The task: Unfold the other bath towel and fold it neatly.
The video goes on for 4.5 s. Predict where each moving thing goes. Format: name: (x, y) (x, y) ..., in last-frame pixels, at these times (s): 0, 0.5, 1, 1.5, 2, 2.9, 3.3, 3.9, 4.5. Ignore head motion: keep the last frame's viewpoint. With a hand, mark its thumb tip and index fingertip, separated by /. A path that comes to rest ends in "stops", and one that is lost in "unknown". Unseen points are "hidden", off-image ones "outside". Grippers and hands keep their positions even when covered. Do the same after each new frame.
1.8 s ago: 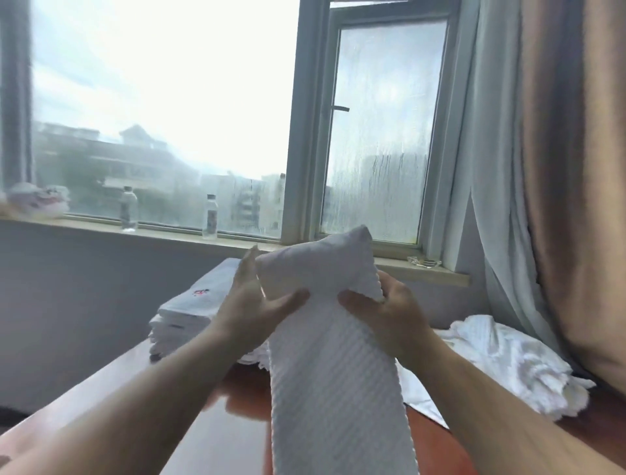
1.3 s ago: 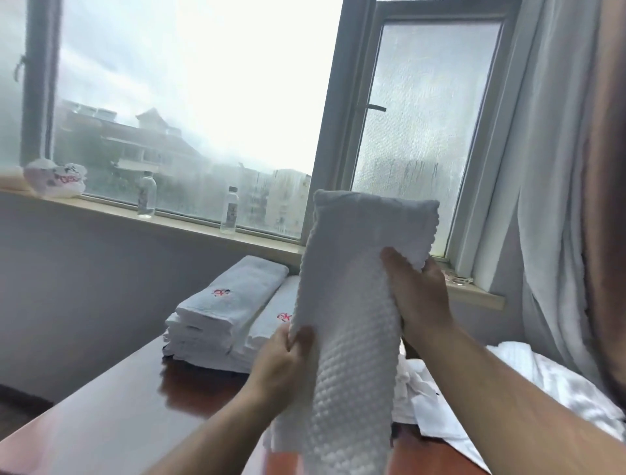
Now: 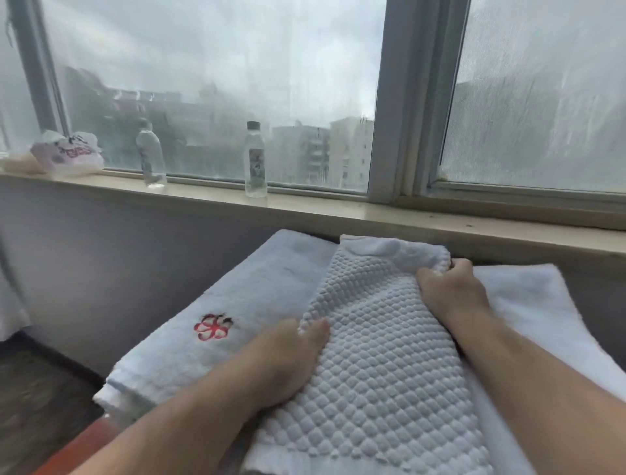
white waffle-textured towel: (377, 353) (382, 352) (350, 307) stops
left hand: (323, 313)/(314, 325) (421, 388)/(351, 303) (547, 461)/(501, 368) unknown
right hand: (427, 269)/(443, 266) (391, 270)/(380, 264) outside unknown

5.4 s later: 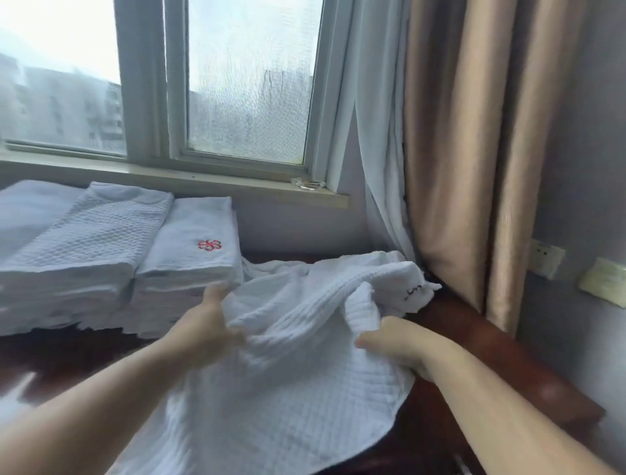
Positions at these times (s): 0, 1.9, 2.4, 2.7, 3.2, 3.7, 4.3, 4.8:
white waffle-textured towel: (289, 367) (283, 345) (274, 385) (293, 368) (319, 345) (314, 332) (303, 349) (298, 343)
right hand: (356, 343)/(360, 347) (338, 270)/(350, 269) (292, 348)/(295, 344) unknown

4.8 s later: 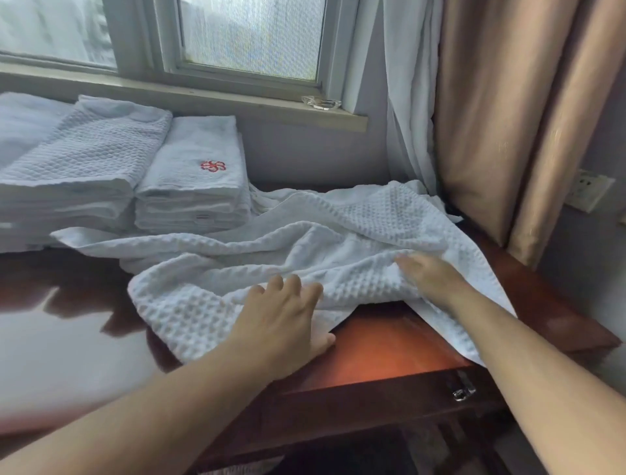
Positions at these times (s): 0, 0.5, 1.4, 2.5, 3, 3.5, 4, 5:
white waffle-textured towel: (308, 264) (319, 265) (305, 289) (252, 287) (237, 313) (222, 329) (272, 335) (311, 317)
left hand: (336, 331)/(320, 295) (297, 265)/(294, 277) (144, 258)/(163, 243) (0, 280)/outside outside/(1, 353) (5, 327)/(6, 291) (319, 252)/(318, 245) (309, 239)/(316, 228)
right hand: (398, 257)/(397, 268) (416, 251)/(425, 275) (224, 280)/(213, 279) (156, 309)/(108, 319) (182, 278)/(185, 273) (193, 277)/(193, 278) (401, 256)/(400, 270) (382, 196)/(386, 207)

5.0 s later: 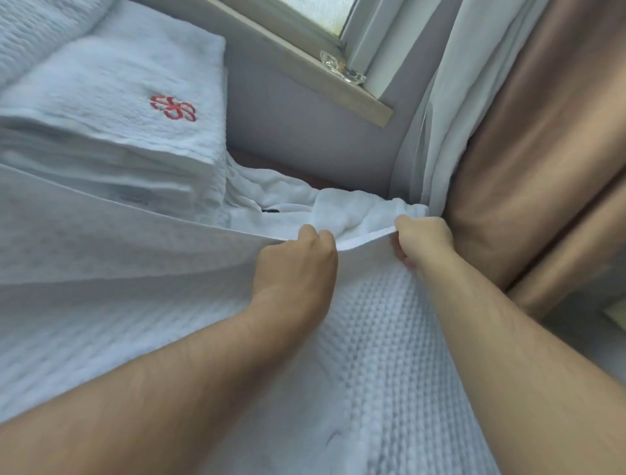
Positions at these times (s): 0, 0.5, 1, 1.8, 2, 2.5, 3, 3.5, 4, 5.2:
white waffle-textured towel: (274, 372) (265, 412) (273, 453) (281, 474) (268, 466) (286, 440) outside outside (241, 458) (275, 427)
left hand: (301, 265)/(317, 254) (328, 304)/(339, 295) (332, 340)/(349, 355) (394, 430)/(382, 432) (404, 432)/(380, 433) (393, 396)/(372, 389) (419, 448)/(402, 445) outside/(404, 467) (344, 366)/(358, 361) (360, 343)/(321, 316)
right hand: (400, 224)/(397, 236) (443, 309)/(425, 335) (433, 296)/(418, 310) (476, 332)/(474, 360) (452, 334)/(442, 348) (465, 328)/(479, 372) (524, 359)/(519, 384) (516, 348)/(520, 346) (402, 332)/(414, 318) (402, 327)/(397, 338)

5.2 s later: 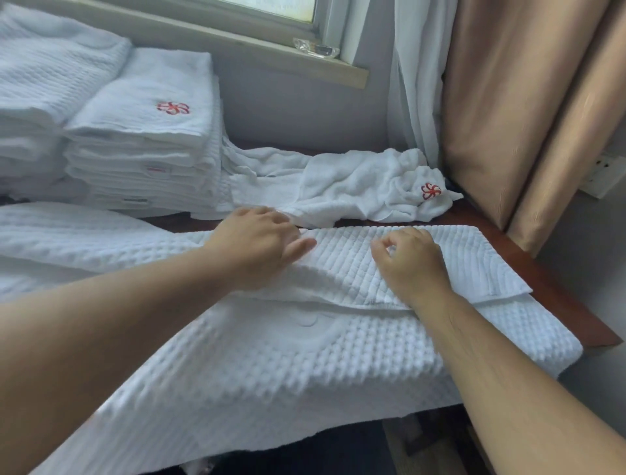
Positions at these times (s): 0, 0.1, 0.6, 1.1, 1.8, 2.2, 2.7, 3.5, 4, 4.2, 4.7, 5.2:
white waffle-textured towel: (279, 318) (278, 313) (217, 329) (210, 311) (199, 315) (206, 315) (224, 327) (268, 322) (279, 316) (278, 319) (265, 318) (279, 323)
left hand: (317, 236)/(303, 237) (253, 212)/(253, 214) outside outside outside outside (282, 264)/(285, 236) (368, 310)/(365, 289) (373, 312)/(363, 286) (372, 310)/(368, 278) (367, 306)/(372, 264) (375, 304)/(379, 288)
right hand: (377, 240)/(378, 252) (331, 244)/(334, 256) (131, 284)/(176, 224) (137, 282)/(162, 214) (85, 326)/(70, 324) (59, 351)/(52, 332) (356, 248)/(350, 259) (469, 254)/(497, 274) (477, 238)/(493, 246) (479, 237)/(497, 235) (486, 276)/(475, 285) (497, 377)/(461, 365)

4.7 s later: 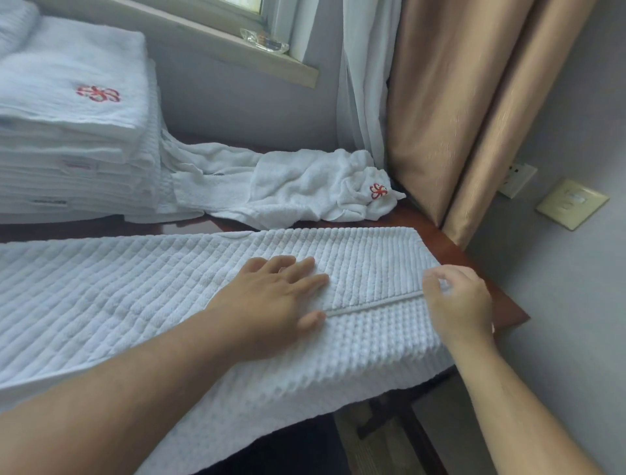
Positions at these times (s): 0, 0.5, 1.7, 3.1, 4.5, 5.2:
white waffle-textured towel: (220, 328) (236, 332) (228, 329) (259, 295) (125, 309) (67, 298)
left hand: (326, 308)/(329, 265) (334, 307)/(337, 290) (357, 292)/(335, 319) (325, 234)/(310, 226) outside outside
right hand: (430, 272)/(421, 280) (441, 363)/(410, 354) (511, 277)/(494, 281) (445, 236)/(450, 245) outside outside

